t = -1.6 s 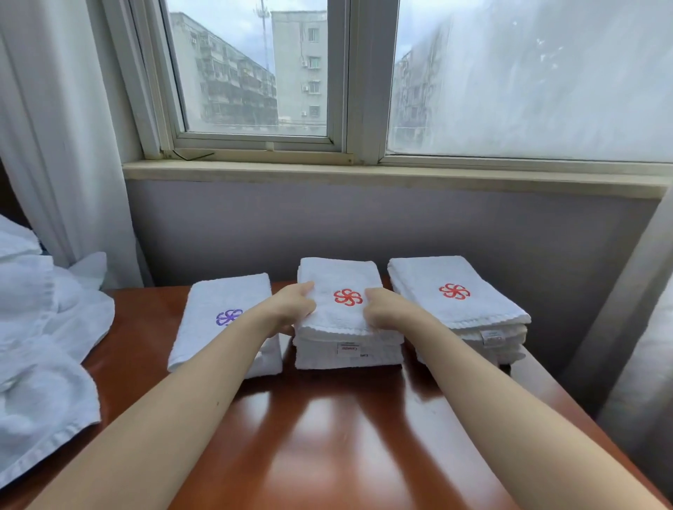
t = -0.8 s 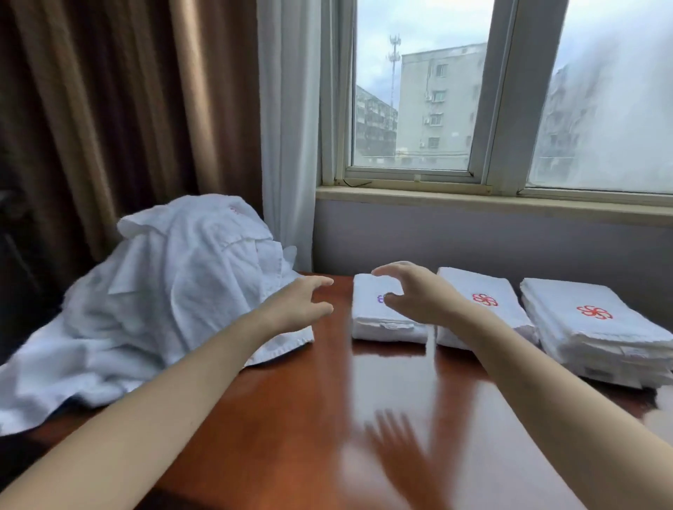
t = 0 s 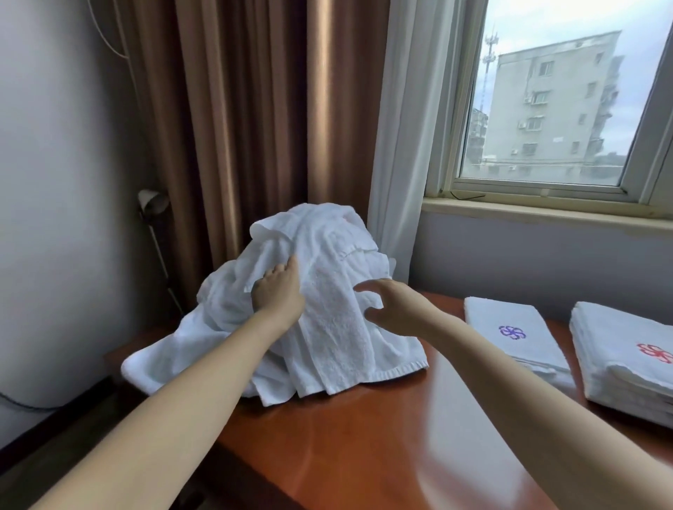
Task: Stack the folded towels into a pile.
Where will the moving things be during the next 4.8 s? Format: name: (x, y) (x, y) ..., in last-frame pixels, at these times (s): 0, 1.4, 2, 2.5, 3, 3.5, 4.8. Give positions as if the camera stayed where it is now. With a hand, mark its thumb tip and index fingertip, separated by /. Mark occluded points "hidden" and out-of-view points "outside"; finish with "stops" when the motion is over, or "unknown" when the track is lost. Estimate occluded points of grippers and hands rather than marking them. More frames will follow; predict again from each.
white towel with dark-marked red flower: (321, 300) (390, 438) outside outside outside outside outside
left hand: (291, 288)/(293, 259) (419, 398)/(413, 411) outside outside outside outside outside
right hand: (368, 309)/(353, 284) (468, 425)/(447, 419) outside outside outside outside outside

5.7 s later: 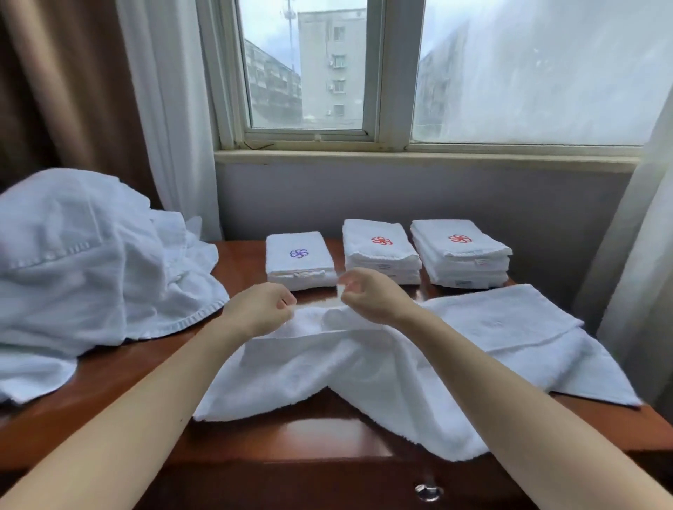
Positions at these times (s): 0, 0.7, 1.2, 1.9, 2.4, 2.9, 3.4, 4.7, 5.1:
white towel with dark-marked red flower: (389, 358) (340, 342) (314, 317) (356, 360) (342, 385) (383, 379) (446, 397) (406, 314) (381, 341)
left hand: (290, 309)/(295, 303) (268, 262)/(260, 254) (233, 214)/(227, 215) (304, 364)/(304, 342) (325, 328)/(290, 348) (480, 408)/(489, 366) (537, 372)/(511, 363) (449, 304)/(454, 296) (445, 317)/(438, 288)
right hand: (348, 293)/(337, 282) (298, 271)/(295, 274) (307, 217)/(307, 218) (346, 314)/(335, 304) (387, 342)/(374, 329) (540, 392)/(526, 371) (590, 359)/(567, 351) (492, 308)/(485, 294) (462, 312)/(450, 287)

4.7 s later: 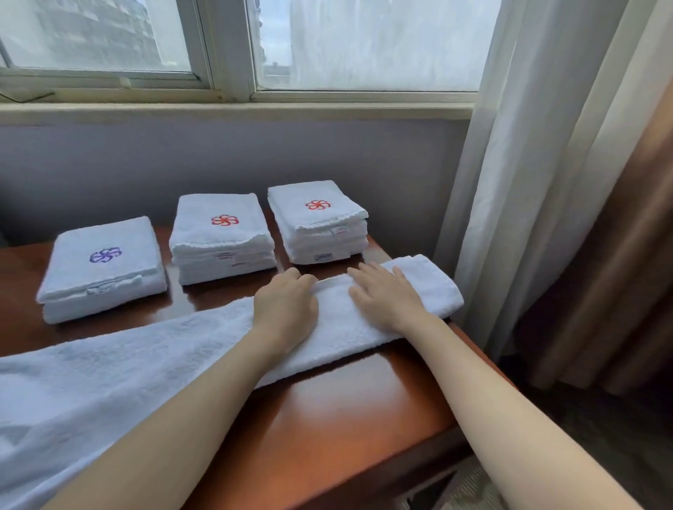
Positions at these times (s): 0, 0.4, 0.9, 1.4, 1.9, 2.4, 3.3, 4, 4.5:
white towel with dark-marked red flower: (200, 352) (105, 450) (105, 450) (42, 468) (22, 484) outside (71, 423) (119, 416) (134, 416)
left hand: (309, 288)/(316, 277) (296, 312)/(288, 276) outside/(25, 392) outside outside outside outside outside outside
right hand: (355, 283)/(350, 266) (318, 299)/(303, 271) (113, 379)/(81, 373) outside outside outside outside outside outside

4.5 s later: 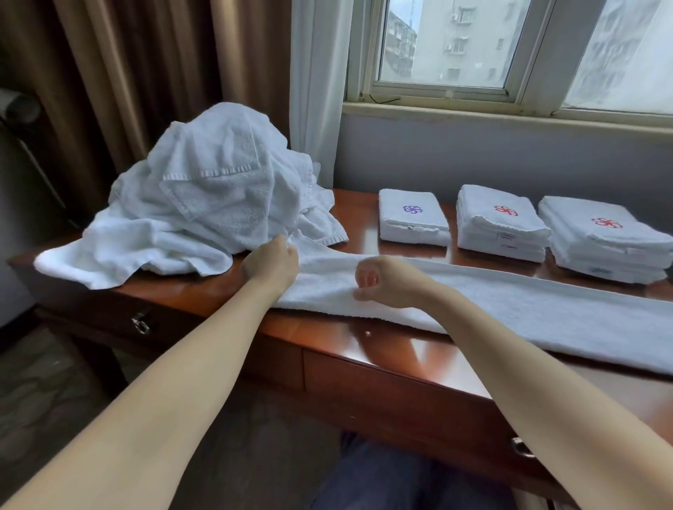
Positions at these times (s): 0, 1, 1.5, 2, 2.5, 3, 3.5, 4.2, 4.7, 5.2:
white towel with dark-marked red flower: (473, 300) (487, 310) (500, 311) (491, 306) (491, 306) (450, 295) (450, 292) (542, 301) (538, 302) (525, 294)
left hand: (287, 241)/(281, 236) (353, 271)/(348, 254) (357, 256)/(351, 258) (345, 238)/(347, 225) (366, 271)/(352, 252) (289, 262)/(258, 247) (288, 250)/(280, 249) (503, 224)/(492, 245) (458, 284)/(452, 267) (432, 284)/(420, 254)
right hand: (353, 293)/(362, 289) (397, 272)/(398, 263) (425, 280)/(423, 268) (411, 290)/(416, 259) (398, 290)/(409, 261) (336, 285)/(343, 260) (334, 286)/(343, 260) (492, 222)/(461, 231) (519, 276)/(522, 239) (445, 281)/(453, 260)

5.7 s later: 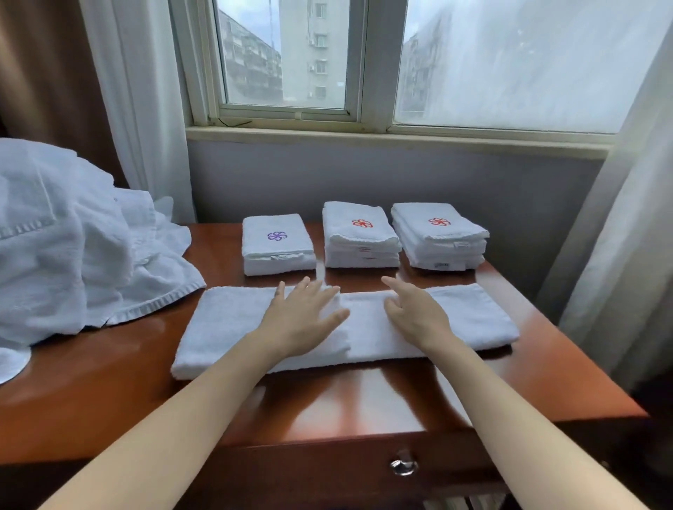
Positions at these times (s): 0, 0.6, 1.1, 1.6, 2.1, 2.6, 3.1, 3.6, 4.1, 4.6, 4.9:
white towel with dark-marked red flower: (357, 326) (343, 325) (350, 313) (255, 315) (233, 322) (228, 326) (220, 330) (228, 338) (252, 360) (298, 369) (300, 377)
left hand: (344, 307)/(338, 284) (419, 323)/(411, 294) (398, 225)/(416, 243) (236, 218)/(284, 245) (198, 295)/(195, 289) (214, 271)/(194, 297) (171, 305)/(154, 274) (218, 301)/(222, 281) (244, 314)/(218, 314) (255, 360)/(261, 311) (259, 373)/(250, 298)
right hand: (391, 297)/(383, 275) (435, 309)/(474, 287) (398, 238)/(403, 221) (250, 239)/(275, 221) (260, 290)/(240, 270) (239, 307)/(239, 290) (237, 319)/(249, 284) (245, 320)/(251, 285) (308, 303)/(326, 269) (331, 341)/(337, 299) (345, 364)/(328, 305)

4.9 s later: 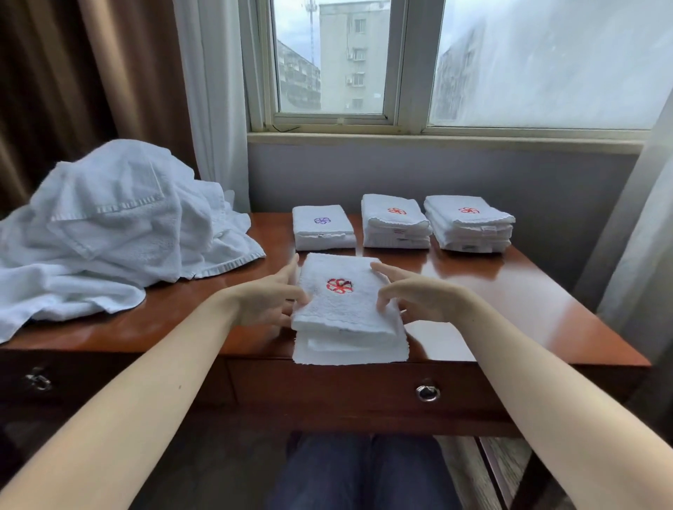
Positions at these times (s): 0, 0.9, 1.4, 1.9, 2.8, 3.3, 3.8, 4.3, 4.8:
white towel with dark-marked red flower: (345, 307) (321, 187) (317, 209) (325, 207) stops
white towel with ribbed hem: (116, 184) (116, 184) (116, 184) (116, 184) (116, 184) (139, 198) (185, 226) (280, 327) (399, 327)
left hand: (312, 307)/(304, 257) (298, 192)/(293, 157) (301, 215)/(293, 199) (307, 216)/(314, 198) (160, 222)/(157, 193) (81, 199)/(90, 196) (224, 209)/(231, 216) (284, 240)/(296, 239) (379, 278)/(391, 278)
right hand: (379, 307)/(366, 266) (352, 197)/(342, 162) (343, 211)/(340, 201) (349, 210)/(349, 202) (227, 223)/(207, 207) (190, 230)/(175, 199) (218, 202)/(233, 173) (335, 272)/(312, 276) (450, 264)/(442, 265)

